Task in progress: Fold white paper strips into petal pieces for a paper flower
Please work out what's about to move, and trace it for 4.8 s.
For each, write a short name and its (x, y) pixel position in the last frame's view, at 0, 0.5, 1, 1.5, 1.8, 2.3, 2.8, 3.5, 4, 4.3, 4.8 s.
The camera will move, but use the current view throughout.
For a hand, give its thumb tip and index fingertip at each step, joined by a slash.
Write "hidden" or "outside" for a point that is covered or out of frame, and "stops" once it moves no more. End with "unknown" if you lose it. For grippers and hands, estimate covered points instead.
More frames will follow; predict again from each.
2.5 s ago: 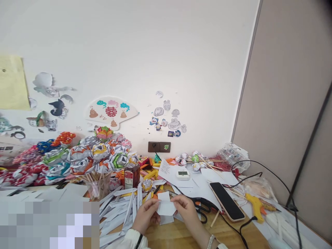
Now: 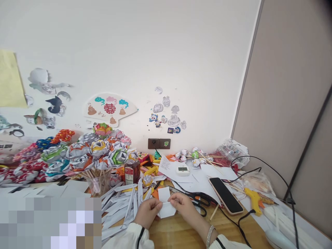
white paper strip with folded pointed ends: (165, 205) (166, 203) (166, 205) (166, 205) (164, 211) (164, 214) (164, 215) (164, 216) (164, 216) (163, 216) (165, 220)
right hand: (170, 201)/(169, 203) (171, 199)/(171, 204) (170, 203)/(170, 205) (170, 205)/(169, 201) (169, 203)/(167, 209) (168, 206)/(165, 210) (167, 207)/(165, 213) (167, 205)/(167, 213) (168, 202)/(169, 213) (167, 212)/(164, 201) (168, 206)/(165, 195)

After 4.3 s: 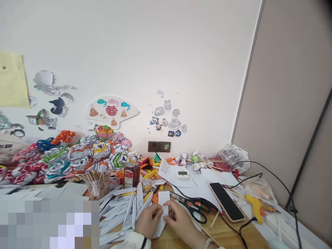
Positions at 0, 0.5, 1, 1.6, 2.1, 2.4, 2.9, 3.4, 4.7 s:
white paper strip with folded pointed ends: (162, 221) (165, 226) (166, 227) (166, 228) (167, 227) (165, 227) (164, 227) (166, 226) (165, 213)
left hand: (162, 209)/(164, 215) (163, 210)/(161, 215) (164, 208)/(162, 215) (165, 210)/(162, 216) (167, 212)/(162, 218) (165, 211)/(160, 218) (165, 210)/(159, 218) (167, 213)/(164, 224) (164, 210)/(163, 218)
right hand: (167, 217)/(164, 205) (168, 211)/(165, 199) (167, 213)/(163, 204) (167, 212)/(164, 206) (168, 210)/(166, 209) (167, 210)/(166, 210) (167, 210)/(166, 207) (169, 206)/(169, 210) (172, 201)/(173, 208)

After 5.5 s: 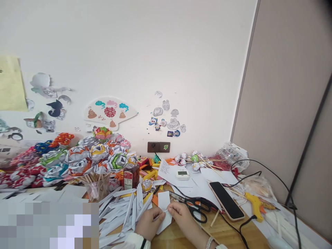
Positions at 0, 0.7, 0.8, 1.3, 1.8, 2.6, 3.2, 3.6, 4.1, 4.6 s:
white paper strip with folded pointed ends: (164, 221) (163, 220) (163, 221) (161, 224) (161, 227) (161, 231) (158, 212) (161, 205) (162, 205) (164, 208)
left hand: (164, 212)/(162, 223) (164, 211)/(161, 221) (164, 212)/(162, 221) (163, 210)/(161, 218) (164, 213)/(161, 220) (164, 207)/(160, 215) (153, 196)/(151, 201) (155, 196)/(152, 200) (157, 198)/(153, 203) (160, 203)/(157, 207)
right hand: (168, 208)/(167, 216) (167, 215)/(164, 206) (167, 216)/(164, 206) (167, 217)/(163, 207) (167, 218)/(163, 208) (165, 217)/(163, 204) (166, 215)/(165, 203) (165, 214)/(164, 209) (168, 207)/(168, 210) (170, 204)/(169, 211)

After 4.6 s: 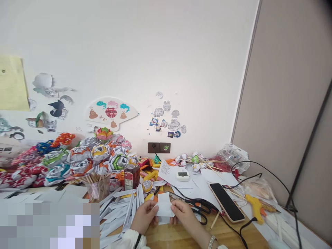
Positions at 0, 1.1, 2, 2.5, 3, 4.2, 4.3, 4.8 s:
left hand: (160, 205)/(157, 208) (160, 205)/(161, 203) (162, 206)/(163, 206) (164, 208)/(163, 206) (161, 205)/(162, 206) (164, 208)/(163, 212) stops
right hand: (171, 205)/(170, 212) (172, 206)/(169, 203) (171, 207)/(167, 206) (170, 207)/(166, 203) (169, 209)/(167, 207) (169, 208)/(166, 211) stops

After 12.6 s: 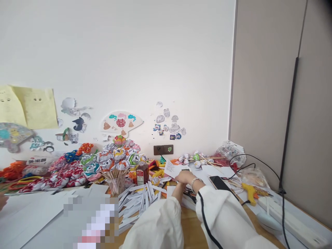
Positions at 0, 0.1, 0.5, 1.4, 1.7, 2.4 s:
flat white paper strip: (171, 191) (171, 191) (172, 199) (161, 198) (161, 199) (170, 214)

